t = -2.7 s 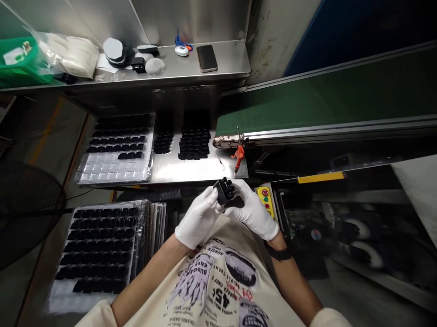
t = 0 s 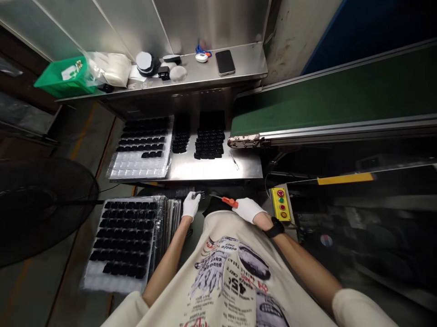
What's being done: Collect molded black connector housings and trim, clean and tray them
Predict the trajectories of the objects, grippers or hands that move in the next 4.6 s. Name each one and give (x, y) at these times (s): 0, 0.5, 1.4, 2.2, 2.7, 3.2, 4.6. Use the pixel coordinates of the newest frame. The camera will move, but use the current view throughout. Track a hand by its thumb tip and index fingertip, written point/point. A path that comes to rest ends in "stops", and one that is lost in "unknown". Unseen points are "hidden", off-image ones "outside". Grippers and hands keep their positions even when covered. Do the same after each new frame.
black connector housing: (199, 194) (199, 195) (204, 198) (204, 196) (205, 199) (206, 201) (202, 196)
orange air blow gun: (229, 202) (233, 202) (230, 205) (231, 204) (232, 199) (231, 200) (241, 195)
left hand: (200, 195)/(198, 198) (202, 196)/(198, 199) (203, 193)/(200, 199) (205, 195)/(201, 199) (203, 200)/(204, 202) (203, 202)/(206, 203) (202, 193)/(203, 193)
right hand: (233, 210)/(236, 213) (235, 209)/(237, 213) (236, 211)/(238, 214) (233, 213)/(238, 213) (236, 207)/(241, 203) (235, 209)/(240, 205) (244, 205)/(250, 204)

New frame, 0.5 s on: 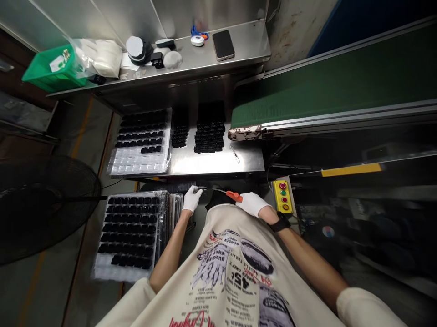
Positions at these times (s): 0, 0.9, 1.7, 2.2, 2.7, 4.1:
black connector housing: (199, 189) (205, 192) (205, 190) (205, 193) (207, 195) (203, 190)
orange air blow gun: (234, 196) (231, 199) (231, 199) (233, 193) (232, 194) (242, 189)
left hand: (202, 190)/(198, 193) (204, 187)/(201, 193) (206, 189)/(202, 193) (204, 194)/(205, 196) (204, 196)/(208, 196) (202, 187)/(203, 187)
right hand: (236, 202)/(238, 206) (237, 205)/(240, 208) (234, 207)/(240, 207) (237, 201)/(242, 197) (236, 202)/(241, 198) (245, 198)/(251, 198)

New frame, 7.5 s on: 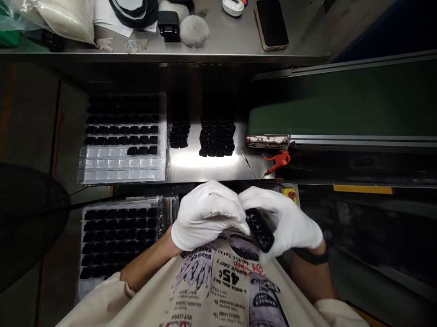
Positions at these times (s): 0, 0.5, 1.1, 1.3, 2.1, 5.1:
black connector housing: (259, 229) (259, 217) (199, 183) (227, 178) (232, 183) hidden
left hand: (255, 226)/(247, 220) (250, 216)/(245, 224) (212, 186)/(206, 195) (225, 176)/(221, 187) (211, 168)/(221, 181) unknown
right hand: (255, 278)/(235, 214) (248, 254)/(234, 208) (250, 179)/(232, 178) (245, 186)/(258, 150) (220, 195)/(222, 174) unknown

